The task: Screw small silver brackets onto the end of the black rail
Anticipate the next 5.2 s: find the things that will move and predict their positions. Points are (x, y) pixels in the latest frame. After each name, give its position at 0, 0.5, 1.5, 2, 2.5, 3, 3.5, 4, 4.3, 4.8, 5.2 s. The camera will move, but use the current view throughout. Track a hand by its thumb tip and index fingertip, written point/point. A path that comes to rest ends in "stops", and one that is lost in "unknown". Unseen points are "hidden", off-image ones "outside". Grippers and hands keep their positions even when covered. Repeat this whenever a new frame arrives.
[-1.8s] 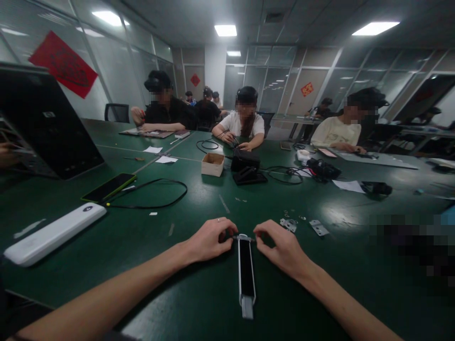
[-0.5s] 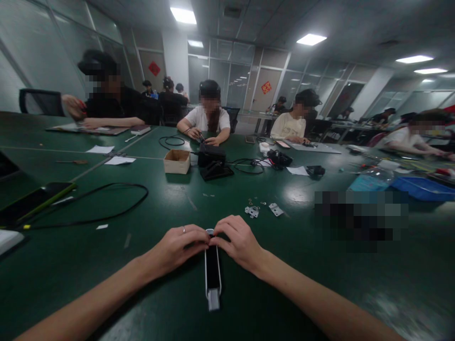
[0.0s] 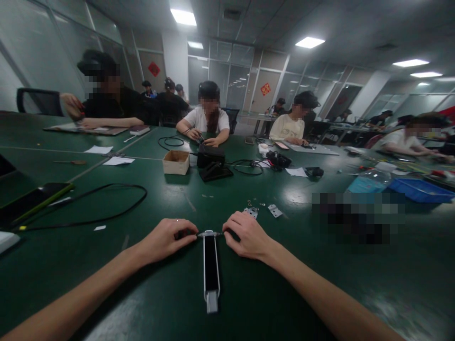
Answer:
right hand: (226, 232)/(225, 232) (223, 235)/(223, 235) (262, 208)/(257, 206) (258, 213)/(259, 215) (234, 227)/(233, 228) (221, 238)/(220, 236) stops

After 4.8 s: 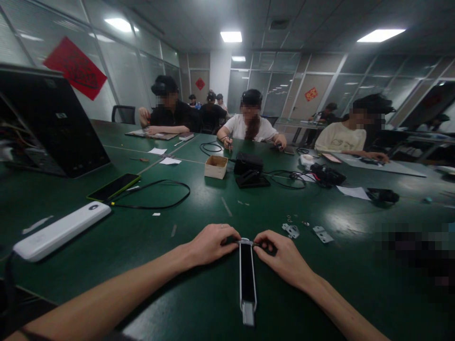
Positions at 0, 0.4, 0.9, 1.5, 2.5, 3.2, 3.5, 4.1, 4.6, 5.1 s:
right hand: (256, 247)/(253, 246) (257, 247)/(254, 244) (254, 247)/(252, 245) (255, 249)/(251, 244) (258, 244)/(258, 237) (306, 220)/(303, 220) (307, 223)/(302, 222) (303, 222)/(298, 221) (317, 219)/(312, 216) (304, 220)/(302, 219)

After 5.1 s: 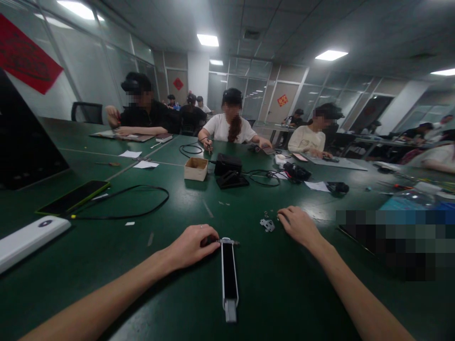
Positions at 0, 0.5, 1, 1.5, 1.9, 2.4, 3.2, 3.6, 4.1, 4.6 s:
left hand: (219, 244)/(219, 242) (217, 248)/(219, 242) (218, 247)/(219, 243) (218, 245)/(220, 241) (218, 243)/(221, 239) (216, 244)/(222, 241) (223, 248)/(228, 249) (214, 235)/(214, 236) (215, 242)/(219, 241) (216, 244)/(217, 242)
right hand: (280, 215)/(279, 215) (282, 218)/(279, 219) (284, 221)/(283, 223) (283, 224)/(286, 229) (255, 233)/(253, 234) (236, 243)/(233, 243) (233, 252)/(226, 252) (242, 237)/(240, 235) (245, 242)/(241, 242) (243, 246)/(240, 244)

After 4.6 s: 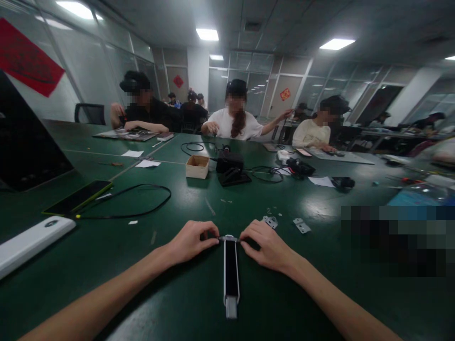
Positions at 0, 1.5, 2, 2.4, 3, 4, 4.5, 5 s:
small rounded silver bracket: (270, 222) (270, 222) (270, 222) (270, 222) hidden (226, 244) (209, 241) (210, 242)
left hand: (217, 242)/(218, 240) (219, 238)/(218, 238) (219, 238)/(220, 240) (220, 241)/(224, 235) (216, 243)/(225, 238) (226, 240)/(225, 240) (211, 229)/(212, 230) (214, 230)/(212, 229)
right hand: (244, 243)/(241, 242) (241, 243)/(241, 240) (241, 242)/(238, 240) (240, 242)/(237, 241) (262, 225)/(254, 218) (236, 246)/(231, 246) (243, 243)/(240, 243) (242, 243)/(240, 245)

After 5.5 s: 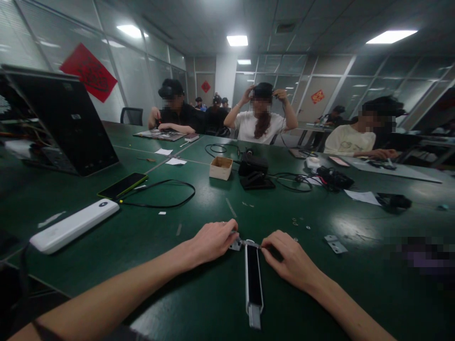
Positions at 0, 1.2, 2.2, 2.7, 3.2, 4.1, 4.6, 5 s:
small rectangular silver bracket: (335, 243) (329, 228) (263, 238) (263, 239) (266, 247) stops
left hand: (237, 235)/(236, 233) (237, 242)/(237, 242) (238, 242)/(238, 243) (238, 243)/(238, 243) (238, 244)/(237, 244) (240, 242)/(240, 242) stops
right hand: (265, 248)/(262, 249) (325, 228)/(328, 233) (265, 239)/(260, 241) (265, 241)/(260, 244) (266, 246)/(261, 246) (301, 225)/(296, 219) (291, 233)/(291, 233) (270, 251)/(266, 250)

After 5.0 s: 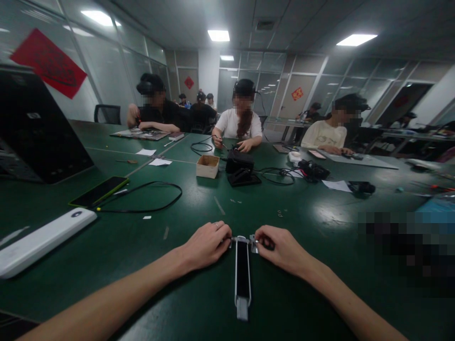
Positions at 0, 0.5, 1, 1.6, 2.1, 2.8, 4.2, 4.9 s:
black rail with silver edges: (242, 273) (242, 274) (241, 272) (241, 273) (241, 269) (239, 253) (239, 248) (240, 252)
right hand: (257, 246)/(254, 245) (290, 218)/(286, 219) (283, 216)/(280, 217) (282, 217)/(281, 219) (256, 237)/(258, 246) (252, 236)/(253, 246) (258, 247)/(252, 245) (257, 245)/(252, 245)

